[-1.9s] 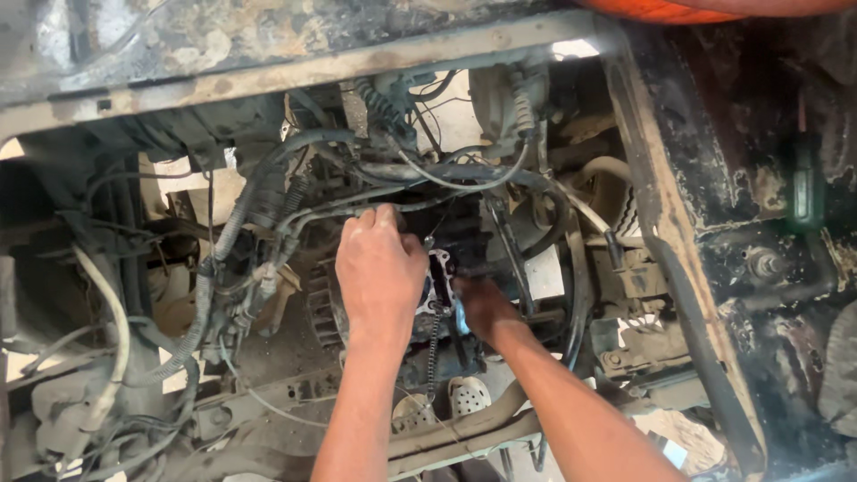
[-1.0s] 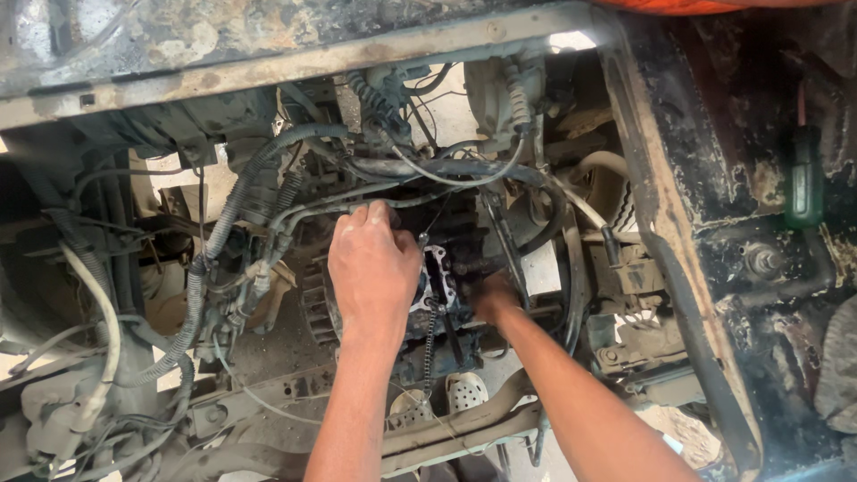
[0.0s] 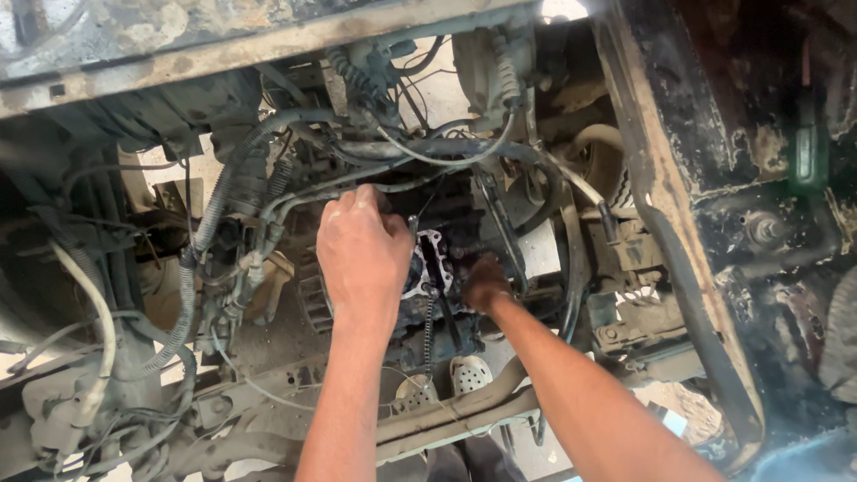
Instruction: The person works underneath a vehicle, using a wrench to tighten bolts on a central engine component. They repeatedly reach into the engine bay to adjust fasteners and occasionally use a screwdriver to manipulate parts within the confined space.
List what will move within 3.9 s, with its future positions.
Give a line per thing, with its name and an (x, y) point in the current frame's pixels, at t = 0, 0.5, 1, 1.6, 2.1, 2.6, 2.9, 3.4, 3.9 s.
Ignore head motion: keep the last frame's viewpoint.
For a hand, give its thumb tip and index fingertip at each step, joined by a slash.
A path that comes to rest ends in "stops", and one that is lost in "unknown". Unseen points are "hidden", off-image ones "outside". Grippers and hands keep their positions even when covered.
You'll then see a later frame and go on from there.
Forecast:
dark oily rag: (470, 269) (475, 275) (472, 274) (479, 268) (480, 265) (488, 282) (492, 291) stops
right hand: (473, 291)/(485, 271) (473, 290)/(486, 267) (469, 291)/(481, 280) (476, 291)/(477, 285) (474, 290)/(472, 284) (483, 267)/(486, 268) (487, 285)/(494, 278) (489, 288)/(494, 279) (494, 289)/(503, 285)

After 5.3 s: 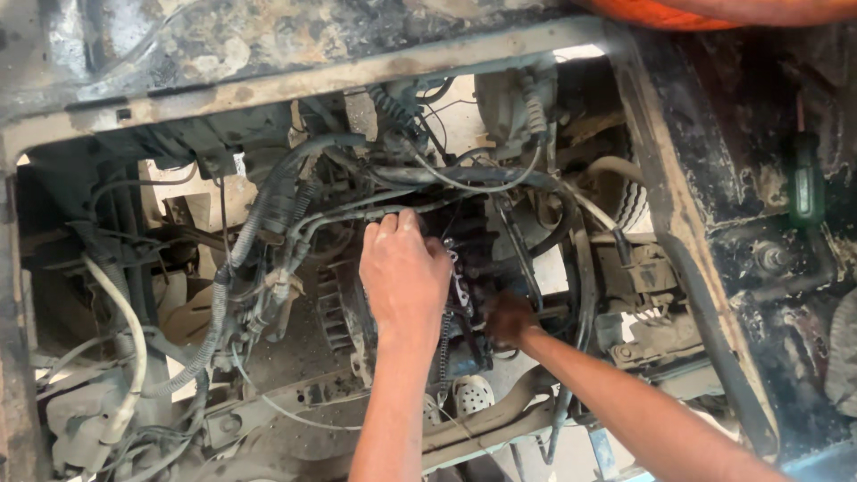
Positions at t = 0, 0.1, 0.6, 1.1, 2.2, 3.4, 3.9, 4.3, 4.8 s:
dark oily rag: (490, 303) (493, 301) (493, 301) (482, 293) (479, 290) (472, 286) (466, 276) stops
right hand: (489, 320)/(494, 319) (493, 316)/(494, 310) (483, 308)/(496, 302) (486, 301)/(484, 304) (487, 296)/(483, 300) (480, 290)/(479, 296) stops

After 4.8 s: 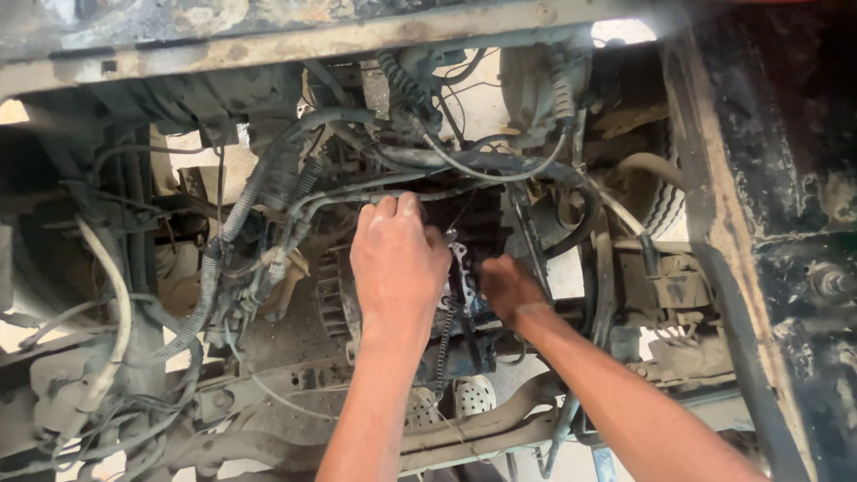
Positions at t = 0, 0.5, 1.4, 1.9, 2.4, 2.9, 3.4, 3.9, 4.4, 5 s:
dark oily rag: (482, 270) (481, 268) (485, 272) (485, 267) (494, 285) (485, 323) (501, 313) (488, 303) (499, 308) (506, 317)
right hand: (490, 286)/(490, 288) (487, 281)/(488, 285) (495, 278)/(491, 283) (492, 275)/(486, 282) (498, 301)/(498, 304) (491, 318)/(482, 320) (500, 302)/(492, 309) (494, 287)/(491, 297) (497, 288)/(489, 309) (507, 301)/(499, 314)

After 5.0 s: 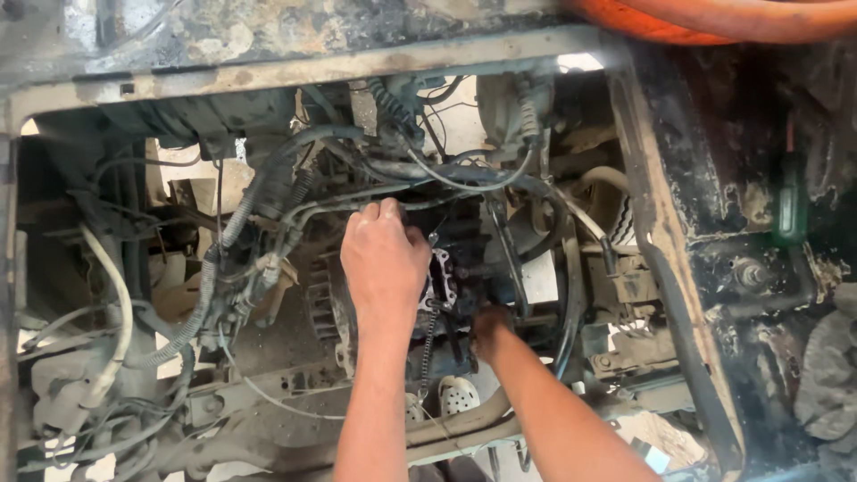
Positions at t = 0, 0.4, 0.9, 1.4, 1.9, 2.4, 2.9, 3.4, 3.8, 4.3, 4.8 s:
dark oily rag: (482, 316) (478, 309) (473, 320) (475, 309) (471, 315) (475, 310) (487, 326) (481, 337) (475, 331) (482, 308) (478, 324)
right hand: (483, 301)/(476, 313) (481, 287)/(468, 299) (478, 297)/(470, 306) (476, 294)/(473, 296) (465, 287)/(462, 300) (467, 290)/(470, 301) (479, 297)/(477, 307) (476, 323)/(471, 327) (471, 304)/(463, 313) (474, 302)/(477, 307) (466, 308)/(466, 321)

